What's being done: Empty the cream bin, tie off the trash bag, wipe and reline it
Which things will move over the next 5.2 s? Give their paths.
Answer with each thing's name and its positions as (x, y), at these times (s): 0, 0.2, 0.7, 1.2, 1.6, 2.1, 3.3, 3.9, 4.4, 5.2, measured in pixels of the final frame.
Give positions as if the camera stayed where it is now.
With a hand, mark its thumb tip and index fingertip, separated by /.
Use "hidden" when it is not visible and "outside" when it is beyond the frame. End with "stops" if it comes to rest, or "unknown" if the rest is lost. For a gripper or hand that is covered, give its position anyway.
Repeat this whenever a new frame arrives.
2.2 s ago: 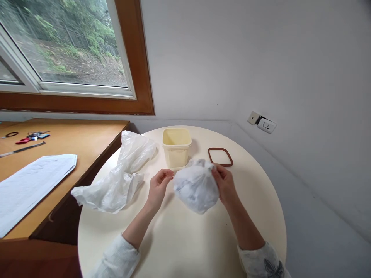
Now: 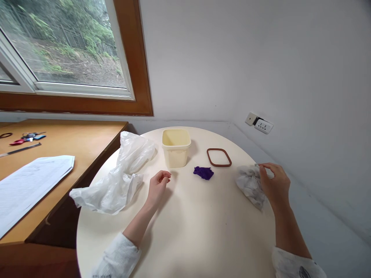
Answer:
purple cloth: (203, 173) (203, 173) (203, 173) (203, 173) (200, 172) (206, 166) (173, 145) (173, 181) (171, 177) (176, 178)
cream plastic bin: (176, 148) (176, 148) (176, 148) (176, 148) (176, 148) (176, 148) (174, 149) (178, 172) (183, 168) (186, 166)
left hand: (168, 178)/(171, 177) (168, 178)/(171, 177) (168, 177)/(170, 177) (166, 178)/(169, 177) (166, 177)/(169, 177) (165, 177)/(168, 176) (163, 176)/(165, 177) (159, 166)/(171, 164) (163, 168)/(174, 167) (179, 184)/(165, 161)
right hand: (263, 168)/(259, 166) (261, 166)/(258, 165) (252, 162)/(248, 161) (240, 159)/(237, 158) (203, 172)/(201, 168) (208, 167)/(207, 165) (177, 146)/(174, 145) (176, 180)/(173, 179) (170, 176)/(171, 182) (174, 169)/(172, 173)

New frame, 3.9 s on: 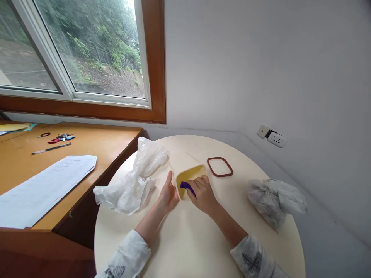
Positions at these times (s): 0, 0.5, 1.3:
cream plastic bin: (190, 179) (195, 176) (199, 173)
left hand: (173, 172)/(184, 170) (177, 173)/(187, 174) (192, 191)/(178, 167)
right hand: (189, 187)/(186, 185) (183, 183)/(184, 188) (187, 176)/(185, 180)

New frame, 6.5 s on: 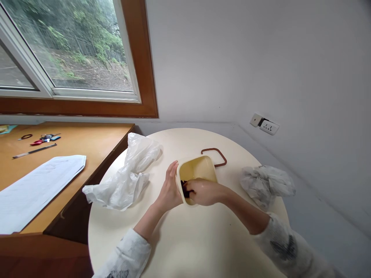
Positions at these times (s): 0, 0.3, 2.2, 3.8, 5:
purple cloth: (185, 189) (193, 203) hidden (185, 188) (185, 177)
right hand: (192, 196)/(190, 200) (197, 199)/(197, 205) (179, 173)/(173, 175) (184, 194)/(188, 197) (184, 188)/(183, 185)

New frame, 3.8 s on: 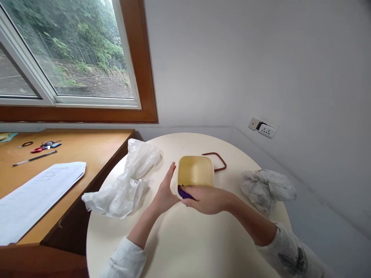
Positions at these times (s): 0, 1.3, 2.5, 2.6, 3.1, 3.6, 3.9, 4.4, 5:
purple cloth: (185, 194) (185, 182) (186, 186) (182, 182) (185, 192) (186, 184) (188, 188) (199, 187) (200, 147)
cream plastic bin: hidden (196, 181) (191, 170) (191, 171) (193, 178) (194, 181) (191, 180) (188, 176) (187, 176)
right hand: (184, 200)/(188, 204) (184, 194)/(183, 191) (190, 192)/(182, 184) (182, 188)/(178, 188) (187, 199)/(186, 201) (190, 196)/(190, 196) (192, 194)/(195, 200) (205, 194)/(196, 192) (206, 152)/(198, 147)

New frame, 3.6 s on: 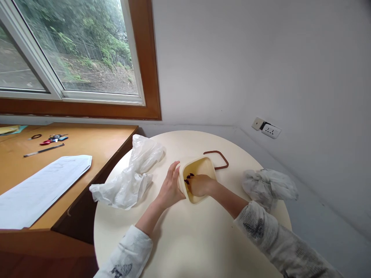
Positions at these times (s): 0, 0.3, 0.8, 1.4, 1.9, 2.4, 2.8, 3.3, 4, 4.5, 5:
purple cloth: (188, 179) (190, 183) (202, 183) (204, 144) (203, 170) (173, 185) (166, 174) (178, 153) (215, 165) (210, 167) (211, 170)
cream plastic bin: (197, 177) (195, 175) (191, 171) (190, 171) (186, 170) (187, 167) (187, 166) (184, 171) (185, 165) (187, 163) (187, 159)
left hand: (190, 191)/(182, 164) (191, 191)/(178, 161) (190, 190)/(174, 158) (186, 193)/(172, 159) (186, 188)/(171, 158) (185, 185)/(167, 157) (186, 187)/(174, 161) (186, 187)/(169, 158) (182, 181)/(168, 158) (187, 180)/(176, 164) (181, 175)/(172, 167)
right hand: (192, 191)/(192, 192) (194, 189)/(197, 195) (208, 189)/(198, 187) (209, 148)/(202, 144) (209, 176)/(199, 166) (179, 191)/(169, 175) (169, 178)/(162, 171) (186, 155)/(178, 154) (221, 162)/(215, 159) (212, 171)/(208, 165) (214, 173)/(211, 166)

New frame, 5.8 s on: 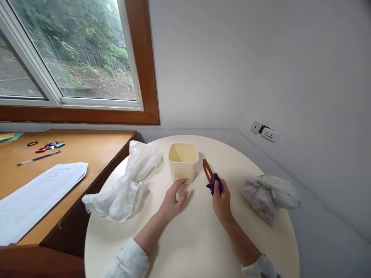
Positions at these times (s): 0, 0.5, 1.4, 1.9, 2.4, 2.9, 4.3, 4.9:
purple cloth: (214, 185) (196, 208) (185, 221) (181, 233) (179, 234) (185, 222) (188, 224) (200, 196)
brown square bin rim: (210, 175) (201, 196) (189, 200) (177, 205) (184, 207) (184, 200) (178, 200) (178, 210)
left hand: (187, 191)/(188, 182) (193, 191)/(190, 202) (180, 193)/(176, 201) (172, 188)/(166, 197) (173, 188)/(175, 193) (175, 188)/(179, 190) (170, 186)/(169, 190) (171, 189)/(170, 195)
right hand: (217, 181)/(213, 179) (201, 214)/(193, 206) (192, 221)/(185, 219) (184, 230)/(181, 231) (187, 226)/(183, 230) (188, 219)/(186, 223) (196, 218)/(185, 219) (210, 199)/(201, 189)

